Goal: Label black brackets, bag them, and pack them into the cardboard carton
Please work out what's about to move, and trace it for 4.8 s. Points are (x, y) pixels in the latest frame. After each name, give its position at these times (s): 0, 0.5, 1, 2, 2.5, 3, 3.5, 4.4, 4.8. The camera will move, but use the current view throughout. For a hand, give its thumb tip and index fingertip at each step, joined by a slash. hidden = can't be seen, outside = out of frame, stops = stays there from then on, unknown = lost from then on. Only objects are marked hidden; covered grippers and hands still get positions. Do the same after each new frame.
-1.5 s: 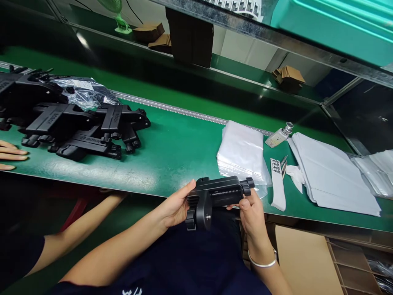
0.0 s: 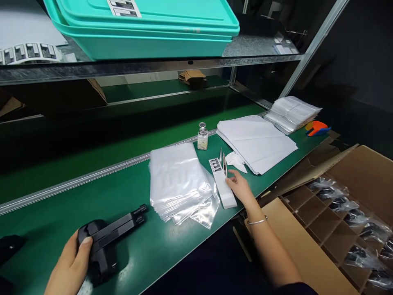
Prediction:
black plastic bracket: (132, 237) (108, 237) (108, 237) (108, 237) (122, 231) (112, 244) stops
white label backing strip: (222, 183) (213, 183) (215, 193) (215, 170) stops
small black-and-white label: hidden hidden (217, 173) (217, 176) (154, 213) (128, 238) stops
right hand: (228, 179)/(227, 172) (217, 179)/(219, 168) (223, 183)/(220, 174) (222, 176)/(222, 177) (158, 205)/(161, 210) (133, 228)/(136, 231) stops

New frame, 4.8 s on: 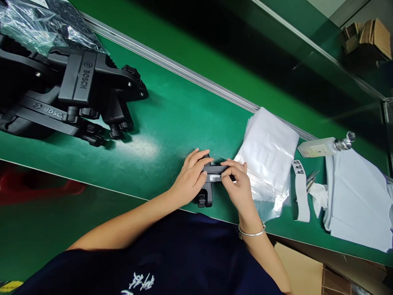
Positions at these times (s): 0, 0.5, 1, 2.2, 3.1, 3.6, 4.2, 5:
left hand: (202, 171)/(213, 161) (205, 187)/(214, 173) (204, 188)/(216, 179) (205, 187)/(211, 165) (205, 187)/(212, 165) (205, 187)/(212, 165) (205, 187)/(212, 164) (204, 187)/(213, 176)

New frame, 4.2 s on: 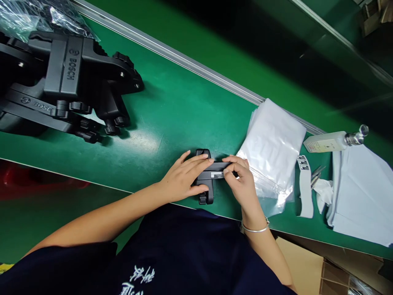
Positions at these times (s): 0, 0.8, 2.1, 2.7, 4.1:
black plastic bracket: (209, 171) (210, 171) (216, 174) (304, 217) (282, 199)
small black-and-white label: (217, 175) (217, 174) (217, 180) (303, 222) (284, 206)
clear plastic bag: hidden hidden (295, 158) (279, 157) (206, 161)
left hand: (206, 184)/(214, 161) (205, 184)/(214, 173) (199, 169)/(198, 146) (266, 169)/(263, 169) (203, 189)/(213, 175)
right hand: (225, 170)/(226, 177) (224, 171)/(226, 178) (233, 194)/(238, 175) (318, 242)/(299, 220) (300, 224)/(286, 203)

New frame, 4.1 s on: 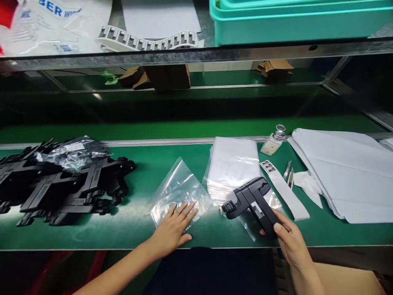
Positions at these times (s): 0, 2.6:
black plastic bracket: (253, 203) (189, 198)
clear plastic bag: (179, 197) (190, 196)
left hand: (187, 224)/(194, 208) (179, 197)/(185, 176)
right hand: (272, 221)/(262, 207) (220, 206)/(224, 172)

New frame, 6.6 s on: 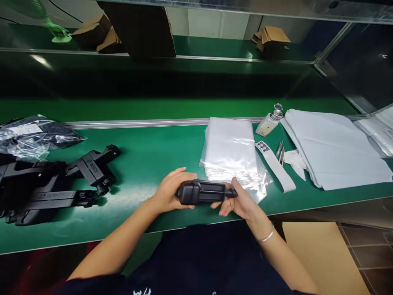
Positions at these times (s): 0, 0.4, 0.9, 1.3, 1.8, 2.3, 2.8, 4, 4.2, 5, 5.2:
black plastic bracket: (204, 192) (196, 187) (198, 187) (197, 191) (198, 188) (202, 190) (191, 186) (191, 189) (194, 190) (193, 183) (194, 183)
left hand: (196, 200)/(195, 180) (181, 182)/(184, 172) (186, 187)/(186, 174) (180, 181)/(189, 176) (180, 203)/(183, 178) (196, 205)/(191, 185) (183, 190)/(180, 175) (175, 189)/(174, 177) (183, 199)/(174, 178) (179, 171)/(180, 169) (177, 170)/(181, 168)
right hand: (229, 176)/(216, 187) (226, 187)/(222, 182) (228, 184)/(226, 183) (228, 194)/(223, 187) (218, 194)/(223, 174) (216, 195)/(222, 177) (223, 192)/(222, 177) (222, 188)/(218, 181) (224, 186)/(219, 185) (221, 183)/(220, 187) (221, 181)/(221, 186)

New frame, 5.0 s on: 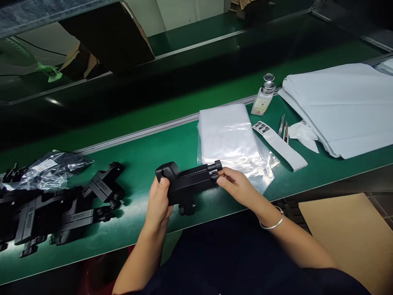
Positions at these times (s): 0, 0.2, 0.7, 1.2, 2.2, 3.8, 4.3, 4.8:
black plastic bracket: (186, 184) (187, 183) (194, 179) (194, 176) (172, 173) (203, 183) (201, 185) (194, 191)
left hand: (165, 176)/(173, 172) (164, 175)/(174, 171) (165, 168)/(180, 167) (161, 171)/(178, 164) (154, 163)/(170, 164) (184, 179)/(186, 157) (201, 198)/(184, 159) (180, 183)/(183, 161)
right hand: (215, 178)/(217, 182) (215, 176)/(217, 181) (218, 170)/(217, 167) (220, 169)/(222, 164) (188, 201)/(190, 195) (217, 176)/(209, 167) (207, 186)/(202, 173) unknown

